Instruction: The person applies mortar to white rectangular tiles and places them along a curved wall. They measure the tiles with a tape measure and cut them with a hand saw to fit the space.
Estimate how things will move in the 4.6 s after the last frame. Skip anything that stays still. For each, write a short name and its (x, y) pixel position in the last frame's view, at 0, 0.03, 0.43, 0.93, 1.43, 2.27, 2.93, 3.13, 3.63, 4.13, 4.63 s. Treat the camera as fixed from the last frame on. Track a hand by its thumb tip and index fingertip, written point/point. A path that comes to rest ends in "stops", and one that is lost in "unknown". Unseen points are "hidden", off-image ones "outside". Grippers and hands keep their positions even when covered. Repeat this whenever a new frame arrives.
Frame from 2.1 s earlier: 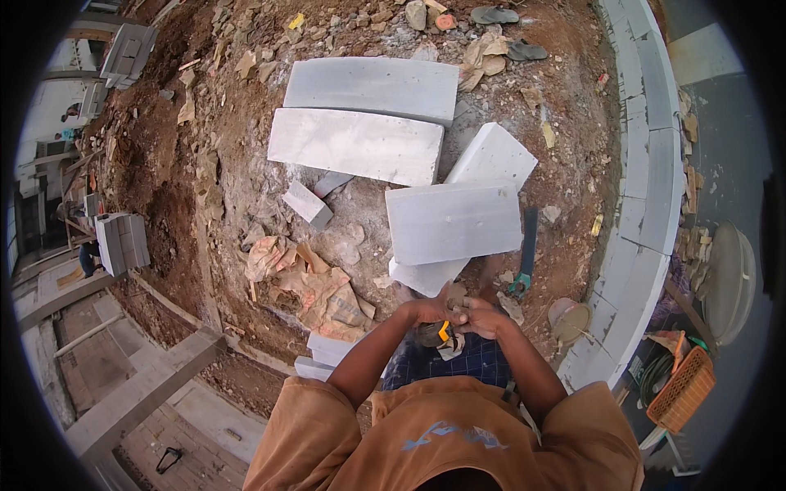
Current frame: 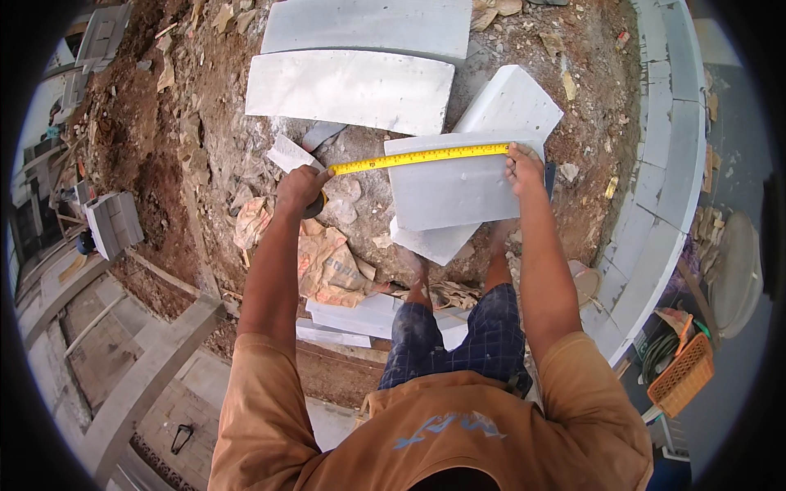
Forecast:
yellow and black tape measure: (313, 201) (312, 199) (310, 231) (364, 126) (370, 67) stops
hand saw with teal handle: (549, 179) (549, 179) (549, 179) (549, 179) (553, 175) (556, 176) (614, 179) (614, 145) (639, 123) (702, 164) (609, 134)
white rectangular concrete block: (461, 182) (461, 182) (461, 182) (461, 182) (461, 182) (460, 180) (444, 162) (447, 165) (514, 103) (527, 102) (521, 99)
left hand: (333, 171)/(314, 181) (333, 170)/(313, 180) (340, 223)/(329, 200) (399, 131)/(378, 73) (333, 34)/(319, 8) (363, 180)/(348, 179) (382, 145)/(377, 143) (387, 154)/(382, 152) (487, 61)/(472, 65) (553, 95)/(558, 68) (553, 96)/(554, 69)
right hand: (507, 142)/(509, 144) (507, 140)/(509, 142) (498, 191)/(501, 193) (519, 260)/(520, 259) (519, 246)/(520, 244) (517, 253)/(527, 250) (533, 200)/(533, 193) (532, 196)/(527, 195) (590, 150)/(585, 155) (598, 227)/(601, 224) (572, 186)/(580, 180)

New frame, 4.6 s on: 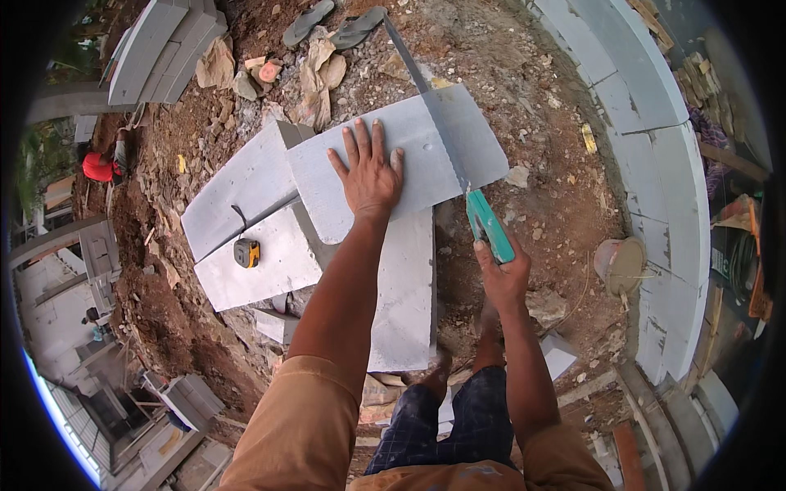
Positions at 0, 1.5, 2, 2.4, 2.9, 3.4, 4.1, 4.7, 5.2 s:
hand saw with teal handle: (450, 153) (455, 179) (485, 199) (488, 218) (475, 211) (465, 203) (493, 263) (495, 256) (493, 252)
right hand: (477, 241)/(490, 219) (474, 246)/(487, 213) (519, 281)/(527, 258) (525, 326)/(533, 296) (496, 307)/(511, 276) (472, 252)/(490, 221) (510, 362)/(524, 328) (515, 364)/(527, 332) (506, 367)/(528, 326)

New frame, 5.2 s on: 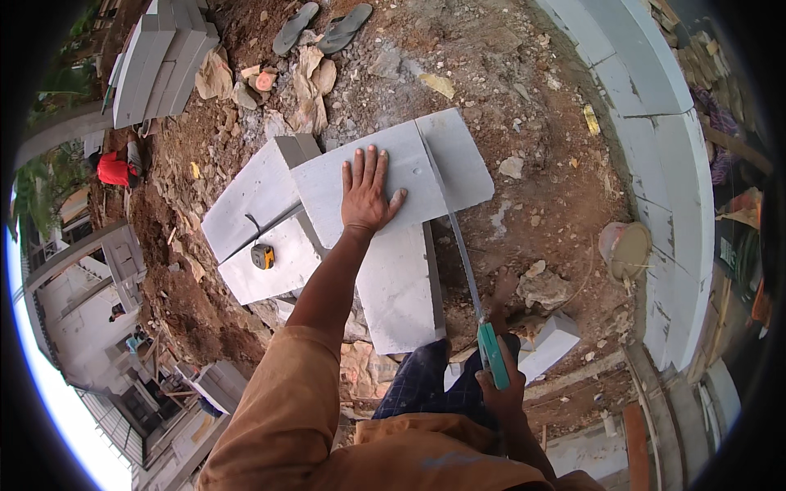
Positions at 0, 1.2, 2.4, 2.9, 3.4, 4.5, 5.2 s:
hand saw with teal handle: (465, 260) (480, 241) (440, 165) (459, 202) (458, 204) (495, 238) (463, 239)
left hand: (401, 188)/(379, 150) (408, 187)/(382, 150) (408, 187)/(383, 148) (408, 187)/(383, 149) (410, 188)/(386, 150) (419, 190)/(390, 153) (397, 175)/(370, 140)
right hand: (477, 359)/(499, 325) (500, 327)/(516, 292) (450, 222)/(461, 186) (467, 267)/(478, 229) (468, 268)/(479, 230) (515, 318)/(525, 275) (481, 327)/(493, 294)

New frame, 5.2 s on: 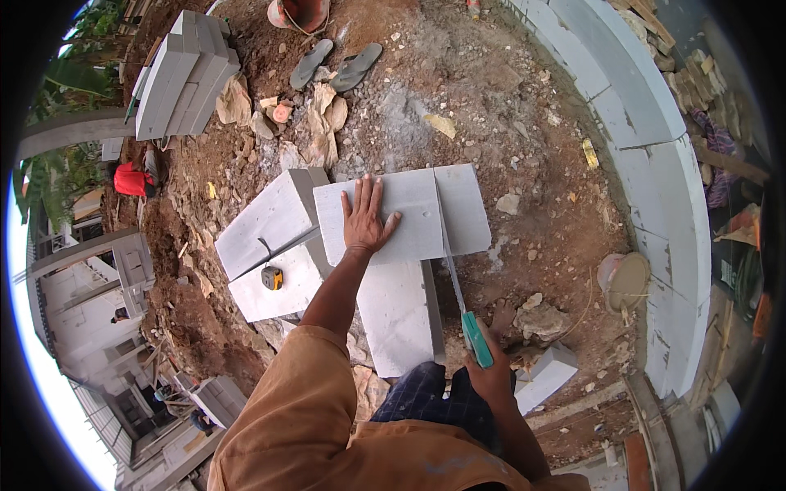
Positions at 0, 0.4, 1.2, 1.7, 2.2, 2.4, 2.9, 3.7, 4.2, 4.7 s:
hand saw with teal handle: (453, 273) (448, 225) (448, 241) (447, 237) (453, 294) (448, 243) (449, 269) (445, 275) (452, 273) (449, 279)
right hand: (467, 353)/(480, 323) (448, 289)/(464, 267) (440, 294)/(459, 267) (443, 287)/(459, 258) (451, 363)/(471, 333) (443, 297)/(461, 268) (445, 324)/(460, 296) (437, 321)/(457, 295) (440, 312)/(463, 288) (434, 328)/(454, 299)

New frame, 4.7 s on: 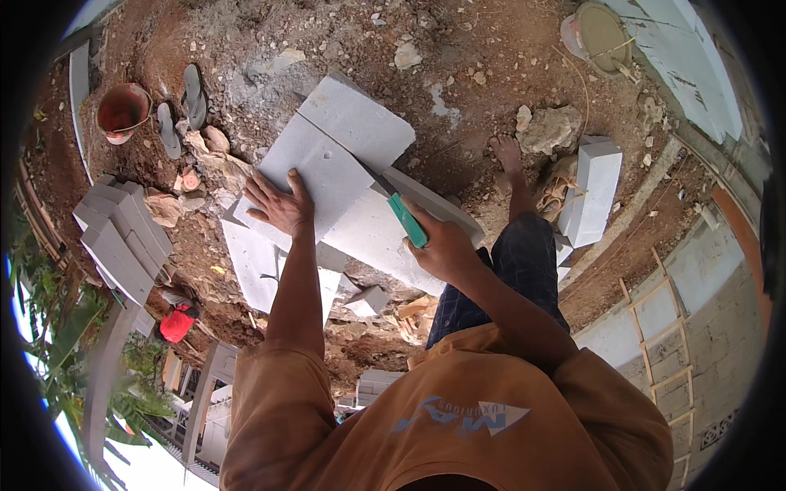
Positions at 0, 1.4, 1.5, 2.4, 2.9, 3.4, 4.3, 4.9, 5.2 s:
hand saw with teal handle: (386, 188) (389, 177) (389, 177) (490, 174) (447, 175) (426, 124) (378, 203) (355, 274) (349, 303)
white rectangular concrete block: hidden hidden hidden (316, 210) (346, 210) (361, 217) (337, 247) (338, 261) (327, 263)
right hand: (413, 244)/(408, 202) (415, 220)/(409, 187) (421, 223)/(415, 188) (533, 234)/(527, 195) (466, 230)/(460, 186) (397, 207)/(405, 167) (382, 234)/(366, 200) (495, 327)/(484, 293) (469, 339)/(454, 303)

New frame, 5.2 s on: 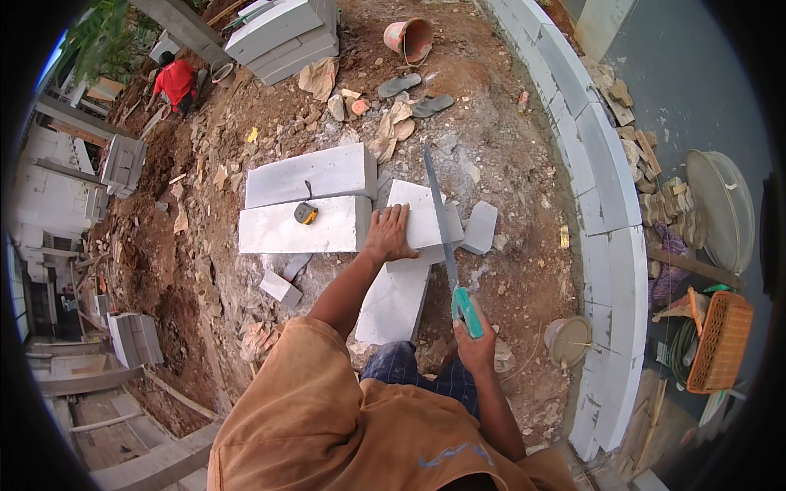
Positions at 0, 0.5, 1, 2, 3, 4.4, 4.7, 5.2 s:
hand saw with teal handle: (447, 245) (452, 262) (462, 271) (455, 270) (464, 269) (480, 292) (452, 249) (460, 257)
white rectangular concrete block: (421, 231) (424, 229) (410, 239) (420, 233) (427, 236) (424, 236) (427, 234) (410, 243)
left hand: (419, 258)/(405, 205) (416, 257)/(403, 208) (395, 242)/(389, 201) (413, 252)/(391, 210) (424, 263)/(403, 218) (406, 253)/(391, 205) (413, 260)/(397, 213) (397, 255)/(369, 224)
right hand: (458, 323)/(473, 300) (460, 337)/(476, 311) (455, 339)/(473, 307) (470, 354)/(484, 326) (489, 344)/(499, 318) (494, 351)/(504, 321) (481, 316)/(489, 291) (507, 337)/(508, 315)

